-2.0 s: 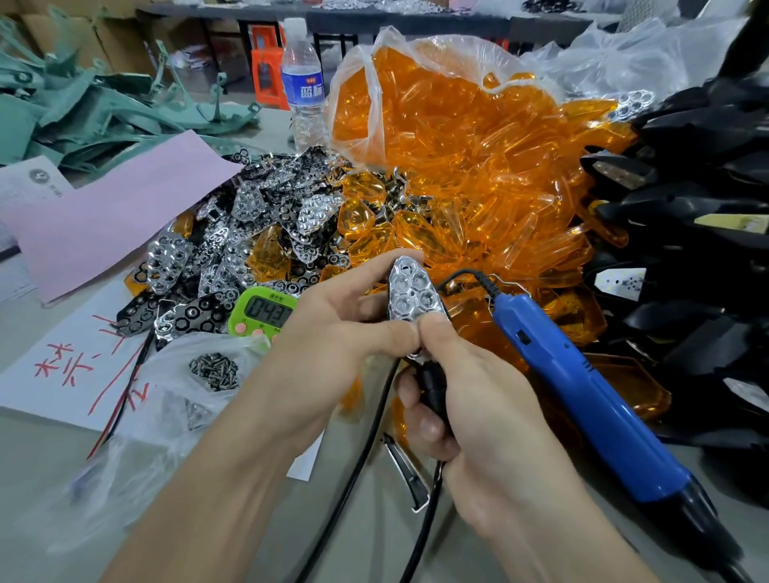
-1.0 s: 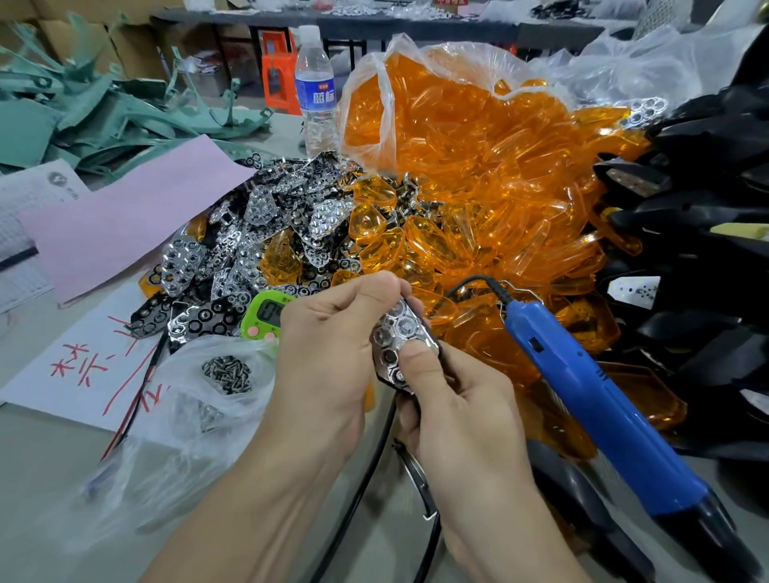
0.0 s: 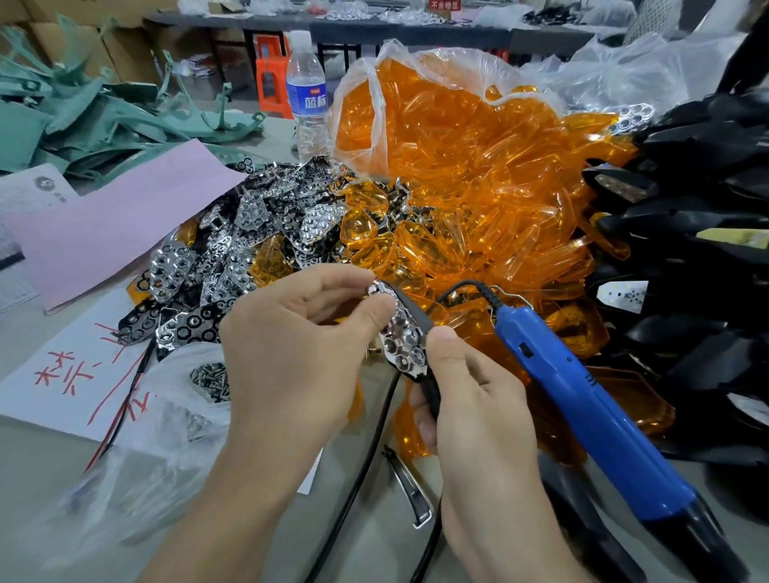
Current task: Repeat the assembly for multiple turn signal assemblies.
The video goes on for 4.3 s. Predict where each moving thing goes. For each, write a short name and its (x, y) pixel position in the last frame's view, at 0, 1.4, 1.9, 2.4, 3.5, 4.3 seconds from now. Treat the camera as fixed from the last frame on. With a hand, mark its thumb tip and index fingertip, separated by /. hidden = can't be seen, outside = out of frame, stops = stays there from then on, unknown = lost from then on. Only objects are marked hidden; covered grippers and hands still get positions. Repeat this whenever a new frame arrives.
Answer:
black turn signal housing with LED board and cable: (423, 349) hidden hidden (414, 329) (405, 342) (413, 359)
chrome reflector insert: (400, 329) (365, 335) (324, 333) (362, 382) (363, 372) (373, 384)
left hand: (390, 297)/(376, 274) (361, 278)/(354, 291) (329, 286)/(345, 287) (410, 316)/(420, 256) (391, 300)/(400, 297) (405, 319)/(419, 321)

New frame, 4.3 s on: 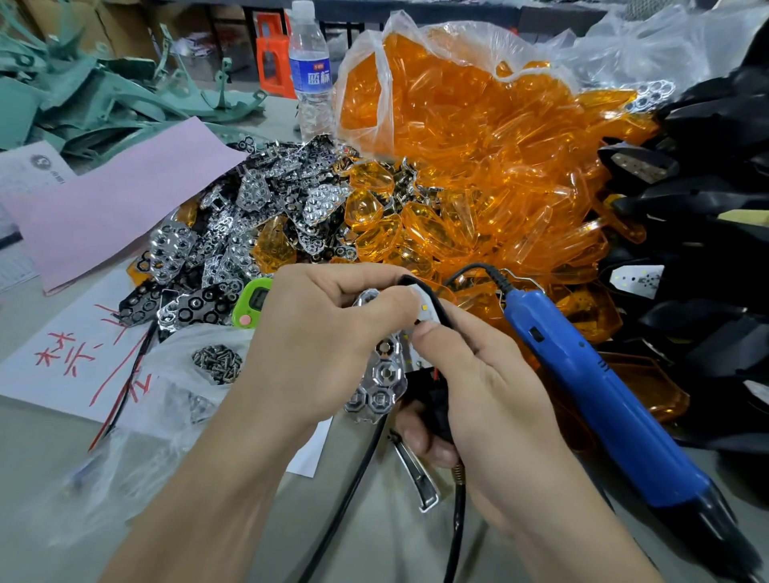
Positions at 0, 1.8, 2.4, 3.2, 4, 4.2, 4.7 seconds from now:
black turn signal housing with LED board and cable: (423, 341) (440, 330) (435, 330) (441, 328) (422, 334) (427, 341) (437, 340)
left hand: (414, 300)/(429, 303) (424, 290)/(423, 239) (420, 289)/(400, 289) (427, 286)/(428, 258) (416, 302)/(421, 298) (426, 304)/(436, 294) (433, 300)/(438, 288)
right hand: (416, 329)/(385, 328) (437, 335)/(421, 319) (424, 336)/(429, 334) (429, 338)/(434, 331) (407, 337)/(404, 338) (432, 335)/(401, 338) (431, 335)/(409, 332)

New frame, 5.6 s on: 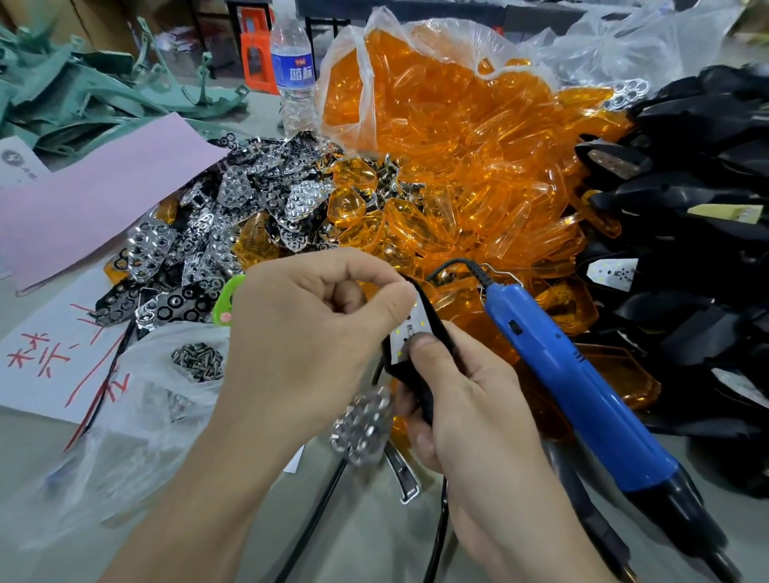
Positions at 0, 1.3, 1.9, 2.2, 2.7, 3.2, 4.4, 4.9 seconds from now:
black turn signal housing with LED board and cable: (416, 339) (415, 325) (426, 331) (423, 329) (400, 315) (334, 302) (367, 365) (375, 365)
chrome reflector insert: (364, 426) (370, 422) (370, 422) (370, 422) (370, 422) (360, 431) (387, 325) (386, 322)
left hand: (406, 285)/(406, 289) (403, 302)/(433, 287) (409, 310)/(437, 292) (406, 306)/(440, 293) (391, 296)/(435, 304) (325, 275)/(348, 281) (396, 297)/(415, 324) (402, 297)/(421, 316)
right hand: (412, 333)/(386, 342) (419, 327)/(398, 307) (426, 323)/(405, 326) (423, 325)/(402, 326) (392, 324)/(369, 303) (327, 442)/(329, 388) (394, 318)/(403, 282) (405, 300)/(411, 273)

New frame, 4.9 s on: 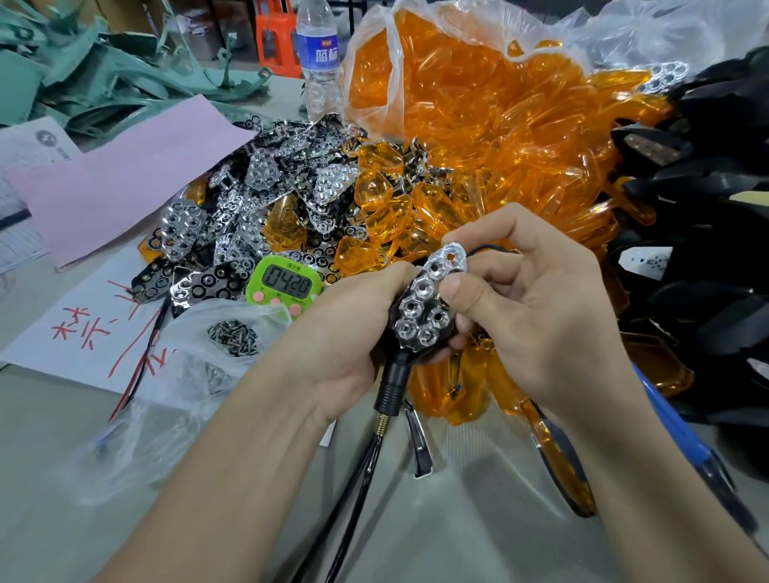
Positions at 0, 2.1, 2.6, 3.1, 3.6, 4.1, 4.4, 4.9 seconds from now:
black turn signal housing with LED board and cable: (406, 345) (435, 348) (432, 374) (422, 331) (438, 319) (440, 306) (451, 291) (450, 310)
chrome reflector insert: (428, 299) (436, 295) (445, 322) (412, 276) (428, 285) (429, 278) (432, 283) (432, 293)
left hand: (435, 279)/(453, 298) (454, 328)/(472, 310) (463, 320)/(491, 307) (434, 265)/(436, 248) (412, 265)/(433, 238) (411, 265)/(426, 232) (430, 293)/(440, 256) (429, 288)/(429, 261)

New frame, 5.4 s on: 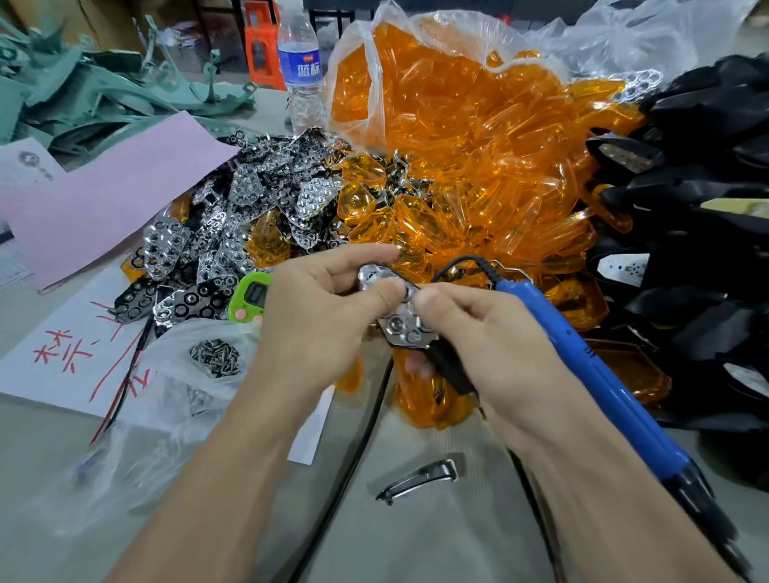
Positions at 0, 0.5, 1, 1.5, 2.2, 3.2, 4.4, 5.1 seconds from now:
black turn signal housing with LED board and cable: (427, 341) (417, 342) (419, 333) (435, 334) (358, 305) (356, 292) (375, 297) (390, 302)
chrome reflector insert: (398, 308) (388, 307) (395, 296) (411, 288) (339, 267) (332, 248) (357, 252) (360, 266)
left hand: (398, 288)/(395, 252) (378, 283)/(377, 243) (356, 280)/(406, 253) (413, 297)/(426, 246) (345, 264)/(354, 216) (346, 255)/(349, 205) (363, 263)/(371, 204) (353, 236)/(360, 222)
right hand: (417, 296)/(396, 306) (417, 304)/(393, 287) (418, 304)/(408, 274) (424, 303)/(414, 270) (392, 383)/(383, 346) (376, 332)/(374, 361) (372, 336)/(361, 327) (375, 337)/(367, 346)

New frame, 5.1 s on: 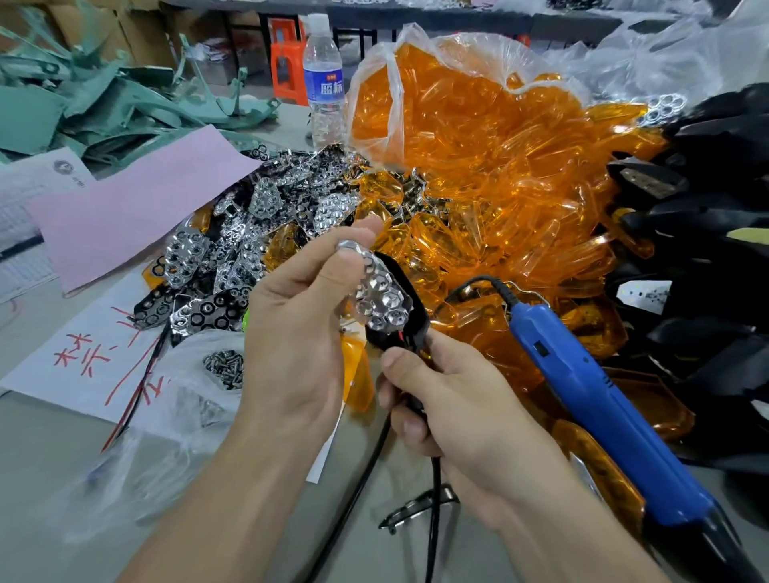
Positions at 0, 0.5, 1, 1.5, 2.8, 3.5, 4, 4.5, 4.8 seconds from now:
black turn signal housing with LED board and cable: (402, 322) (426, 305) (370, 306) (361, 298) (405, 320) (418, 343) (423, 343) stops
chrome reflector insert: (376, 290) (337, 346) (355, 394) stops
left hand: (370, 256)/(376, 243) (351, 299)/(372, 297) (346, 256)/(370, 245) (339, 253)/(364, 255) (393, 280)/(380, 226) (397, 282)/(428, 296) (407, 295)/(417, 268) (405, 293)/(422, 264) (406, 287)/(424, 269)
right hand: (387, 357)/(378, 365) (408, 347)/(400, 346) (397, 403)/(380, 346) (409, 393)/(396, 358) (398, 345)/(377, 333) (410, 330)/(396, 336) (415, 330)/(403, 343) (420, 326)/(395, 334) (418, 325)/(401, 335)

